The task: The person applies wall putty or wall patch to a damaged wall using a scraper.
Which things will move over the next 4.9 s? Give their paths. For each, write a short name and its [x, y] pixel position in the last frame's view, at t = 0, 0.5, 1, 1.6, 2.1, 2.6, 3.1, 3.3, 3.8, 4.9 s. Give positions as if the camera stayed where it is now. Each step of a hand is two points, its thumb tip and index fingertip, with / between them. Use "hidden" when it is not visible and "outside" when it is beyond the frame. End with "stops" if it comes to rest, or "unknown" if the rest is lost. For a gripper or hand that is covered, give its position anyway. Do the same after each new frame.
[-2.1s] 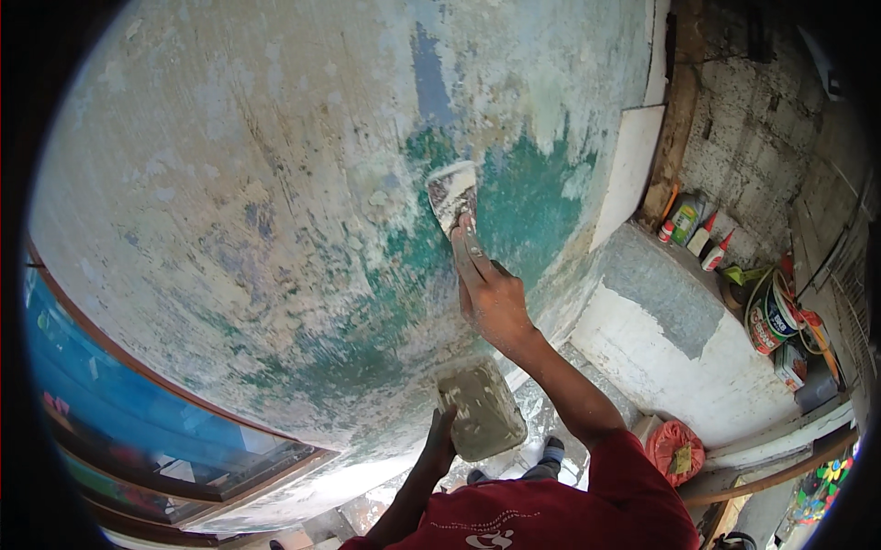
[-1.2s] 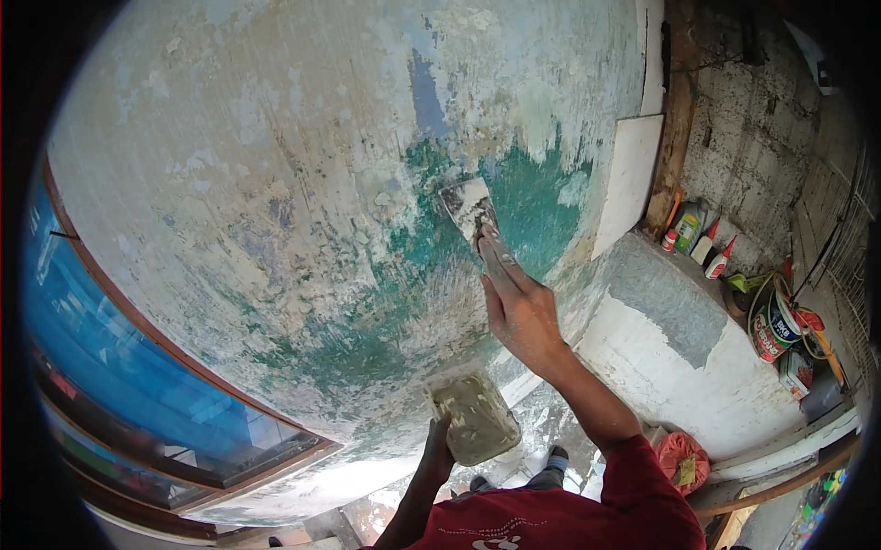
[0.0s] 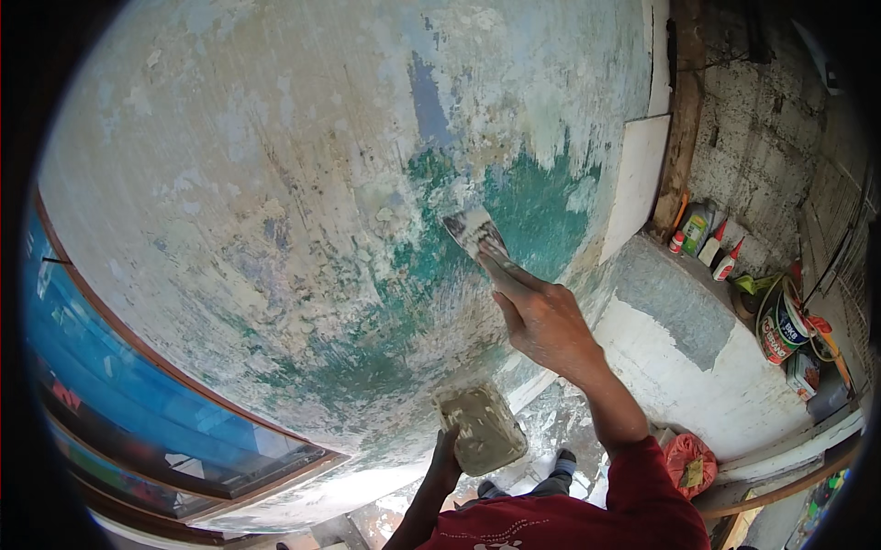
metal putty scraper: [494, 258] [474, 245] [492, 247] [493, 262] [480, 262] [465, 245] [472, 241] [478, 272] [454, 279] [460, 300]
right hand: [507, 296]/[490, 249] [482, 290]/[468, 248] [493, 295]/[485, 250] [495, 319]/[488, 263] [491, 317]/[480, 260] [468, 294]/[458, 248] [479, 298]/[467, 242] [485, 322]/[473, 268] [462, 328]/[450, 282] [469, 342]/[455, 301]

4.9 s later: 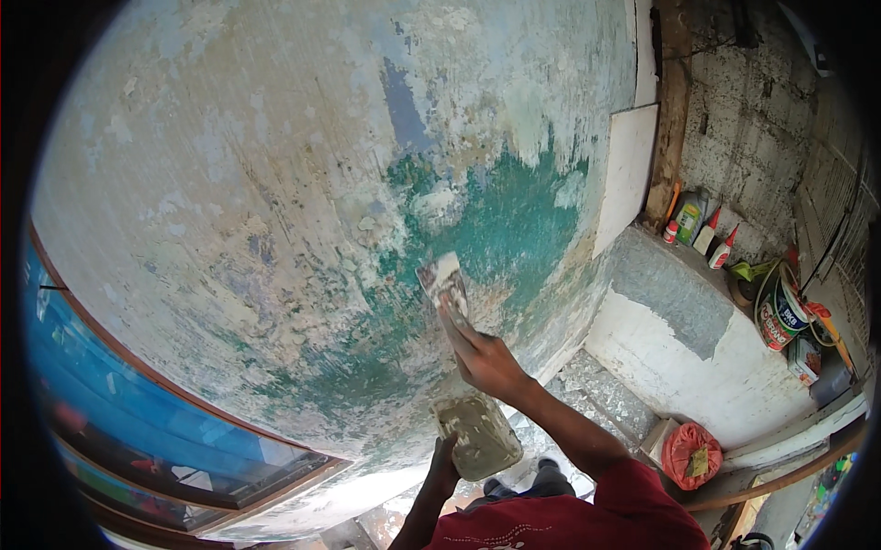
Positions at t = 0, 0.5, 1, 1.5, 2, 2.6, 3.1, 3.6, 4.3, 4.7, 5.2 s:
metal putty scraper: [453, 302] [468, 309] [468, 282] [446, 237] [477, 285] [476, 271] [530, 366] [566, 395] [548, 417] [554, 426] [560, 438]
clear plastic tub of putty: [476, 434] [492, 430] [507, 420] [503, 415] [503, 420] [497, 423] [490, 409] [494, 402] [483, 406] [491, 405] [485, 391]
left hand: [454, 434]/[463, 426] [467, 432]/[474, 422] [484, 424]/[489, 416] [482, 419]/[486, 413] [482, 424]/[483, 416] [478, 427]/[481, 418] [469, 417]/[471, 405] [485, 416]/[483, 403] [466, 412]/[490, 407] [469, 410]/[491, 406] [462, 396]/[488, 389]
right hand: [463, 344]/[447, 304] [480, 344]/[461, 305] [485, 309]/[463, 285] [466, 267]/[441, 239] [493, 320]/[472, 288] [493, 315]/[473, 266] [543, 381]/[519, 343] [574, 415]/[561, 393] [564, 433]/[546, 416] [578, 439]/[553, 429] [589, 443]/[564, 439]

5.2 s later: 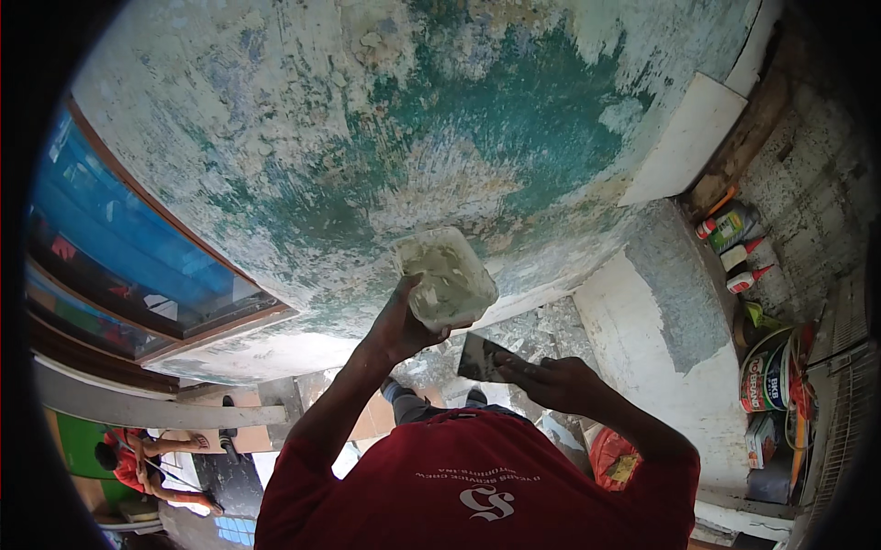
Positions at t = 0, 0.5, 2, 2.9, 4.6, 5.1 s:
metal putty scraper: [504, 366] [540, 319] [538, 337] [519, 352] [495, 307] [497, 320]
left hand: [419, 273]/[452, 280] [423, 288]/[454, 295] [426, 284]/[456, 289] [415, 278]/[448, 284] [421, 315]/[415, 298] [429, 310]/[419, 292]
right hand: [531, 386]/[506, 368] [555, 323]/[535, 308] [541, 340]/[530, 339] [527, 361]/[530, 353] [517, 338]/[490, 301] [525, 345]/[492, 312]

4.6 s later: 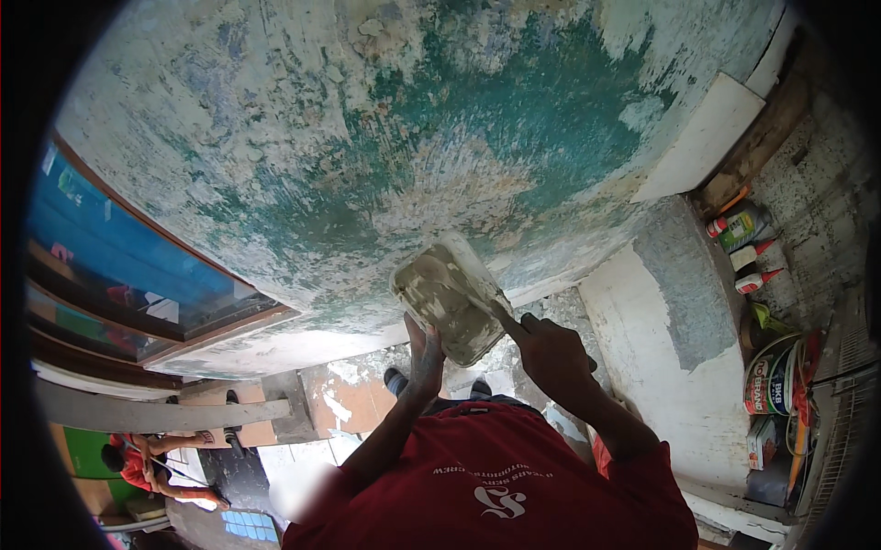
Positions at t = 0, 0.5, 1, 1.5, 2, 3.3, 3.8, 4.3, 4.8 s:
metal putty scraper: [507, 313] [509, 328] [508, 316] [494, 335] [494, 341] [493, 323] [479, 315] [480, 314] [479, 285]
clear plastic tub of putty: [452, 298] [456, 290] [458, 287] [452, 288] [455, 293] [444, 287] [433, 284] [428, 281] [430, 277]
left hand: [429, 322]/[421, 300] [437, 316]/[426, 295] [441, 312]/[426, 293] [429, 317]/[418, 293] [429, 323]/[419, 297] [425, 315]/[416, 295] [418, 310]/[406, 294] [413, 310]/[390, 290] [415, 303]/[401, 283]
right hand: [529, 345]/[502, 308] [537, 354]/[503, 321] [522, 336]/[498, 300] [515, 361]/[482, 323] [514, 364]/[483, 325] [493, 337]/[468, 313] [491, 333]/[468, 308] [486, 328]/[464, 300] [482, 304]/[454, 266]

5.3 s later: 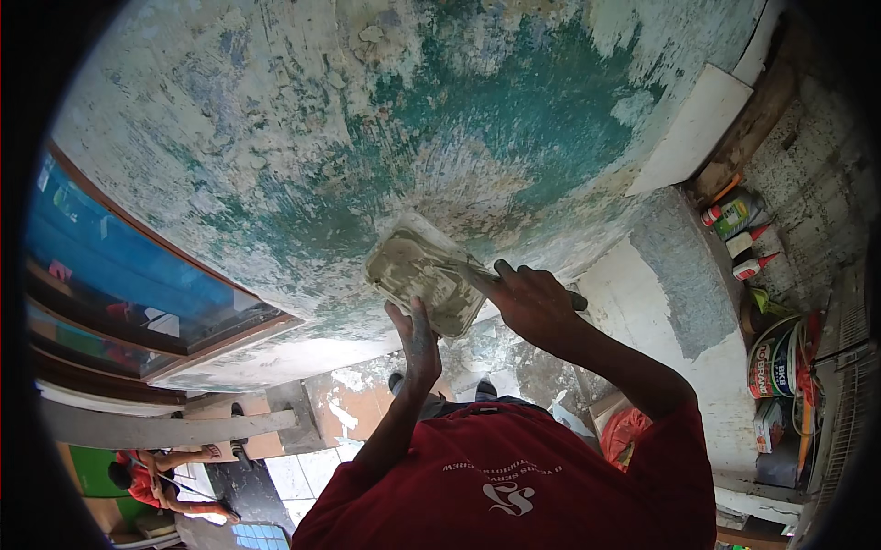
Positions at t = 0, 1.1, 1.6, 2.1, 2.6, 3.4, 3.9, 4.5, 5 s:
metal putty scraper: [490, 282] [489, 272] [498, 288] [480, 323] [478, 321] [469, 327] [471, 333] [482, 331] [483, 338]
clear plastic tub of putty: [427, 275] [440, 270] [431, 274] [438, 280] [432, 283] [425, 305] [422, 300] [431, 290] [431, 287]
left hand: [413, 297]/[403, 285] [419, 290]/[413, 279] [411, 296]/[401, 282] [418, 309]/[407, 289] [423, 322]/[404, 297] [442, 338]/[414, 314] [443, 345]/[434, 321] [424, 339]/[412, 301] [420, 328]/[413, 297]
right hand: [504, 301]/[470, 270] [507, 283]/[471, 265] [510, 301]/[476, 281] [505, 338]/[472, 303] [503, 348]/[472, 301] [497, 359]/[460, 307] [501, 357]/[462, 314] [521, 338]/[470, 320] [524, 345]/[470, 318]

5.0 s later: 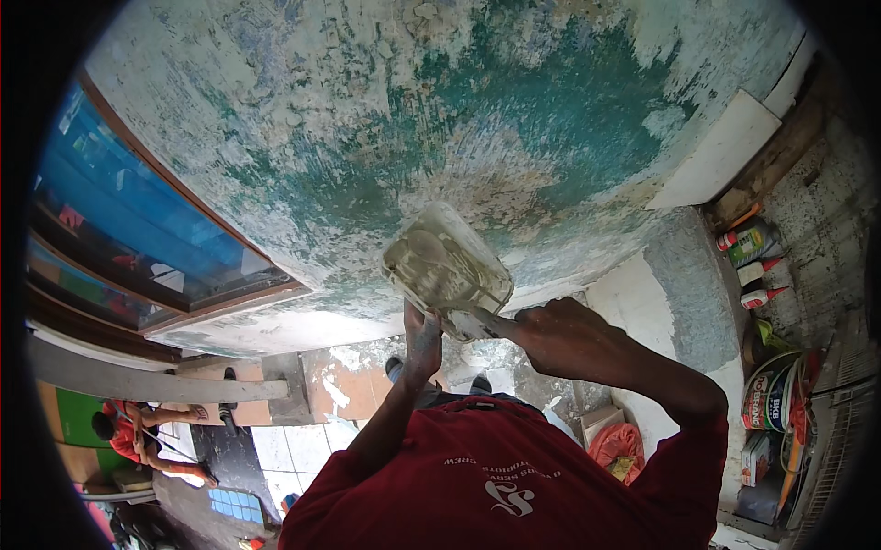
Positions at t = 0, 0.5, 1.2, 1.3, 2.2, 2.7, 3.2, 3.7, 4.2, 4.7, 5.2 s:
metal putty scraper: [493, 324] [487, 322] [492, 302] [490, 303] [422, 344] [421, 341] [393, 352] [400, 341] [381, 351] [385, 332] [381, 342]
clear plastic tub of putty: [446, 269] [440, 275] [445, 271] [445, 270] [421, 295] [409, 301] [387, 304] [385, 301] [379, 293] stops
left hand: [431, 308]/[426, 278] [434, 328]/[423, 288] [433, 319]/[422, 284] [432, 317]/[424, 280] [390, 336]/[402, 301] [378, 341]/[391, 295] [352, 341]/[374, 306] [348, 336]/[369, 300] [346, 333]/[361, 297] [349, 343]/[355, 299] [348, 342]/[353, 296]
right hand: [532, 337]/[483, 302] [512, 352]/[479, 292] [513, 329]/[473, 288] [514, 326]/[476, 283] [436, 385]/[417, 327] [431, 367]/[417, 321] [415, 386]/[388, 333] [421, 372]/[391, 326] [397, 385]/[370, 336] [396, 377]/[373, 320] [402, 381]/[373, 331]

